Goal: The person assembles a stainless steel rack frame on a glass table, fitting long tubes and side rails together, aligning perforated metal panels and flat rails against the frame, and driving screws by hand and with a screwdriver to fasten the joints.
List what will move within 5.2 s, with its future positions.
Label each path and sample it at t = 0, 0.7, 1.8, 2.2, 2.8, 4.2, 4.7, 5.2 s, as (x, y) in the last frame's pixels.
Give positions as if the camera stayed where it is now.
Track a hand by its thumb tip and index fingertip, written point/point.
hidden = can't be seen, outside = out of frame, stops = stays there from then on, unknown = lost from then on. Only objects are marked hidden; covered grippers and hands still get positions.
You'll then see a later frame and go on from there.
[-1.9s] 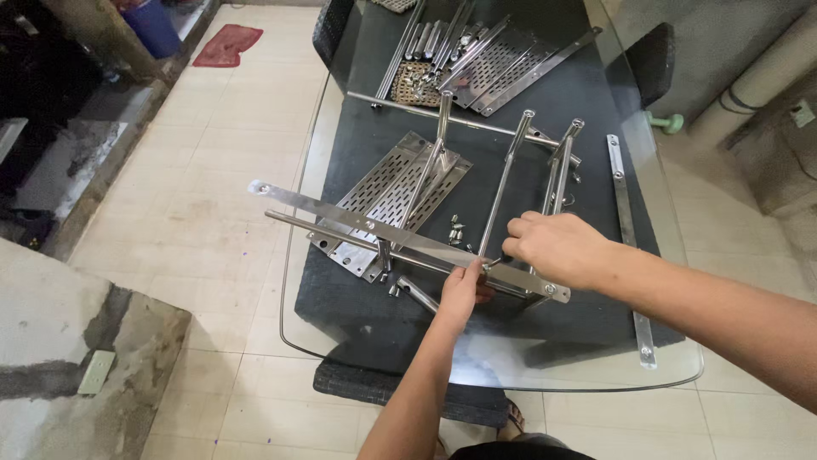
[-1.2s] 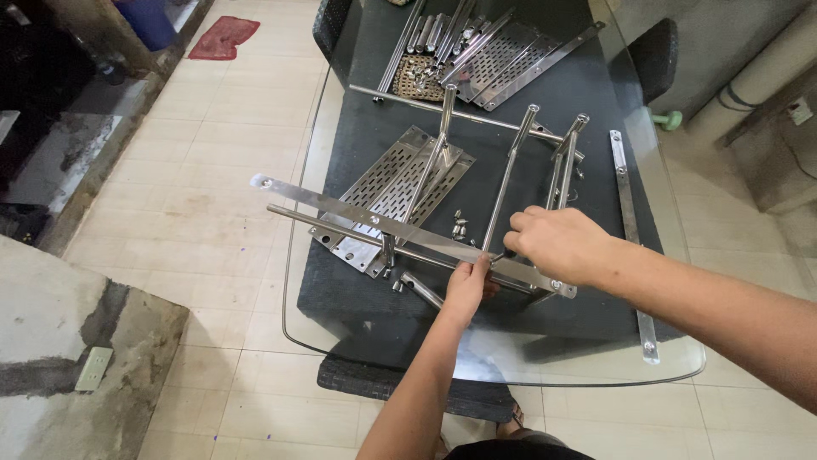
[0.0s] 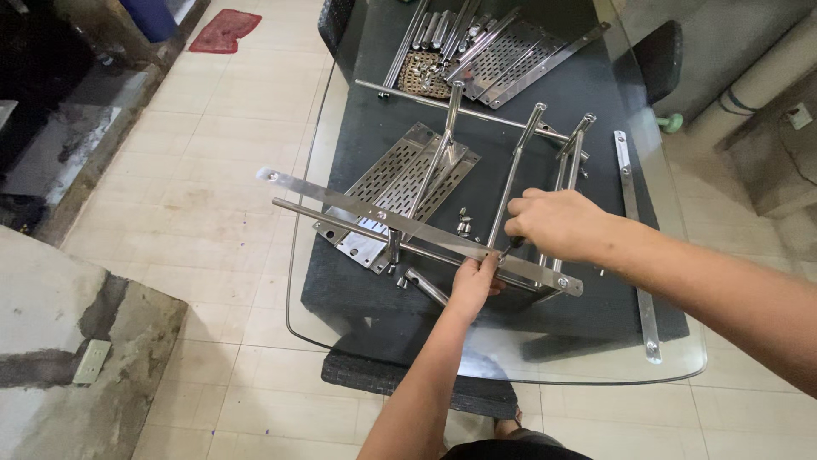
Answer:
steel rack frame of tubes with flat side rail: (467, 202) (468, 201) (467, 203) (465, 201) (466, 201) (472, 199) (478, 194) (483, 194)
black-handled screwdriver: (513, 245) (515, 244) (513, 251) (510, 247) (512, 246) (515, 237) (517, 227) (526, 240)
left hand: (495, 253)/(498, 261) (496, 254)/(500, 260) (495, 256)/(499, 261) (489, 252)/(497, 259) (490, 252)/(495, 258) (485, 243)/(491, 254) (483, 240)/(486, 252) (482, 240)/(486, 249)
right hand: (536, 240)/(518, 239) (531, 248)/(521, 238) (546, 255)/(521, 247) (521, 244)/(515, 227) (524, 244)/(499, 224) (541, 239)/(510, 228) (535, 224)/(512, 220) (543, 233)/(521, 230)

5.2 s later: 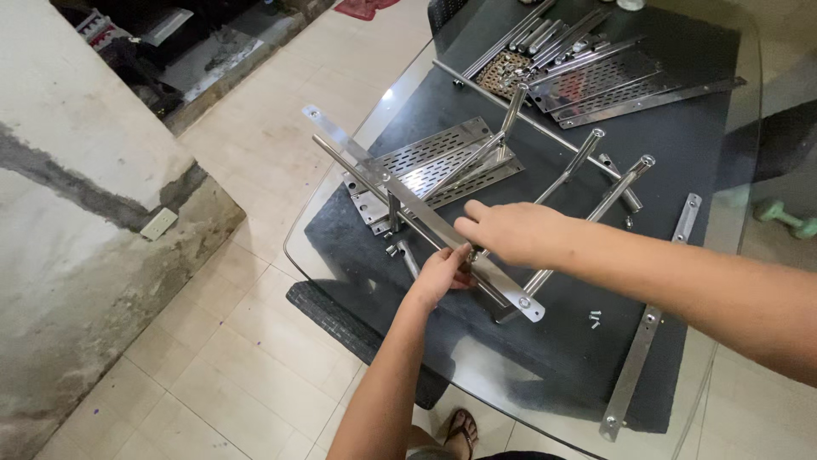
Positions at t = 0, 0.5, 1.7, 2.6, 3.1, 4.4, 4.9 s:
steel rack frame of tubes with flat side rail: (485, 204) (486, 205) (502, 209) (502, 208) (500, 208) (456, 189) (462, 190)
black-handled screwdriver: (475, 245) (477, 243) (478, 240) (596, 304) (610, 316) (422, 190) (424, 191)
left hand: (464, 245)/(470, 259) (464, 244)/(471, 256) (464, 248)/(474, 253) (455, 249)/(431, 232) (402, 237)/(392, 227) (398, 210)/(391, 186) (397, 219)/(368, 180)
right hand: (493, 245)/(474, 233) (480, 253)/(468, 232) (485, 248)/(496, 234) (585, 316)/(611, 321) (594, 317)/(615, 326) (408, 195)/(419, 195) (409, 198)/(420, 201)

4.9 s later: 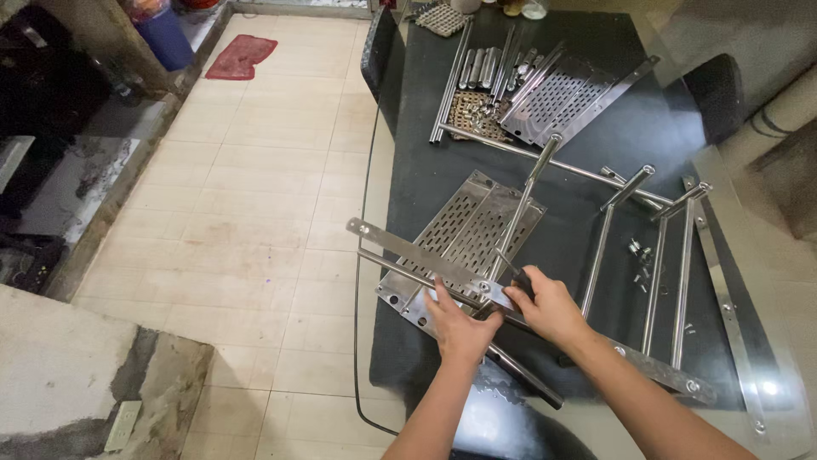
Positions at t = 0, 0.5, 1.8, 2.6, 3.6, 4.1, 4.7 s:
steel rack frame of tubes with flat side rail: (566, 262) (568, 260) (567, 245) (565, 221) (568, 244) (562, 248) (556, 249)
black-handled screwdriver: (520, 276) (519, 276) (503, 278) (513, 258) (521, 269) (533, 247) (514, 267)
left hand: (498, 315)/(433, 282) (501, 309)/(426, 280) (505, 311)/(506, 303) (506, 304)/(494, 307) (493, 290)/(500, 296) (482, 285)/(497, 304) (478, 282)/(493, 299)
right hand: (509, 291)/(518, 287) (509, 291)/(518, 286) (500, 301)/(488, 296) (505, 276)/(494, 272) (511, 285)/(513, 292) (522, 269)/(509, 265) (502, 283)/(498, 280)

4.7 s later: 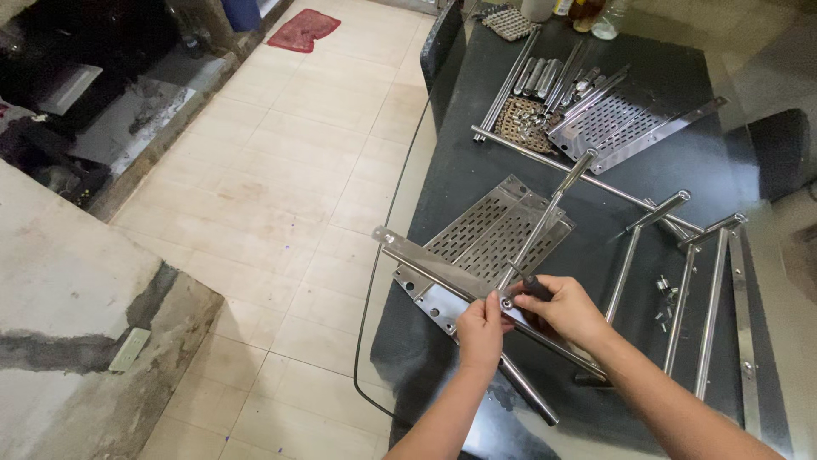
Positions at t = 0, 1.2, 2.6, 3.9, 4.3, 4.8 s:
black-handled screwdriver: (534, 286) (510, 295) (514, 291) (540, 298) (534, 303) (523, 299)
right hand: (518, 299)/(514, 295) (512, 307)/(515, 300) (508, 307)/(509, 297) (562, 311)/(545, 292) (574, 319)/(540, 297) (554, 316)/(523, 292)

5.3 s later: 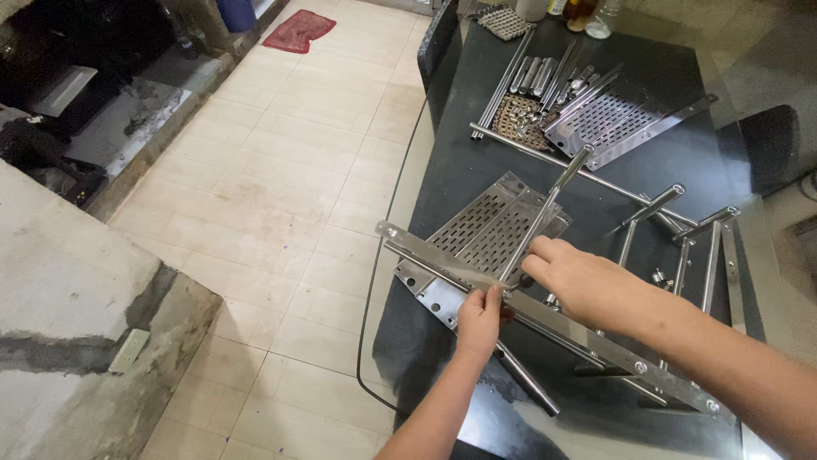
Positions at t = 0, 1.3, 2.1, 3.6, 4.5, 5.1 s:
right hand: (562, 291)/(523, 268) (550, 287)/(524, 267) (532, 281)/(536, 263) (543, 287)/(522, 268) (532, 292)/(523, 266) (534, 293)/(535, 285)

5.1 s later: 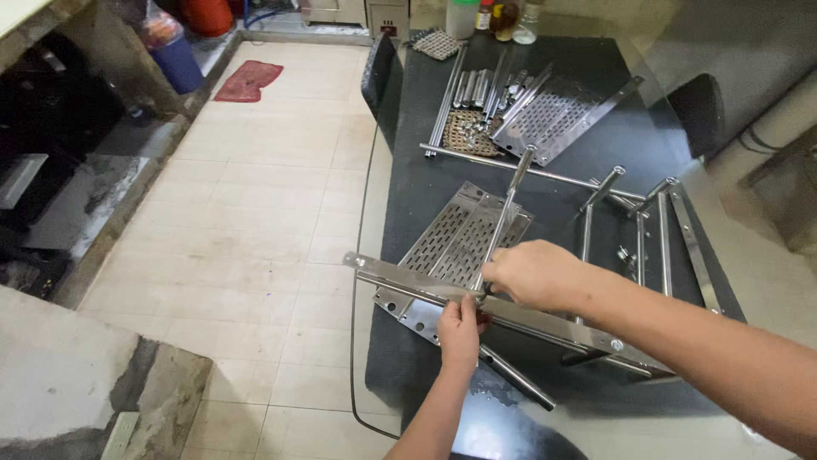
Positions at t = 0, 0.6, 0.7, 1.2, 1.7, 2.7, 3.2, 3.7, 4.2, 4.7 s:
steel rack frame of tubes with flat side rail: (540, 266) (538, 266) (536, 265) (537, 258) (541, 251) (551, 254) (542, 261) (533, 263) (530, 251) (528, 261)
black-handled screwdriver: (489, 287) (489, 283) (498, 276) (686, 235) (658, 183) (704, 261) (700, 282) (533, 413) (618, 382) (650, 343)
short steel tube: (517, 378) (517, 378) (517, 378) (517, 378) (517, 378) (517, 378) (517, 378) (512, 376) (589, 347) (599, 321)
left hand: (467, 298)/(479, 307) (465, 297)/(478, 306) (464, 296)/(475, 307) (491, 328)/(478, 324) (522, 306)/(485, 306) (442, 262)/(400, 243) (452, 264)/(409, 253) (454, 293)/(432, 274) (465, 294)/(441, 275) (462, 306)/(439, 286)
right hand: (501, 290)/(500, 282) (489, 282)/(502, 275) (500, 274)/(511, 268) (677, 230)/(680, 221) (646, 177)/(641, 173) (680, 257)/(678, 250) (677, 273)/(676, 266) (531, 417)/(520, 383) (614, 378)/(607, 352) (646, 342)/(652, 328)

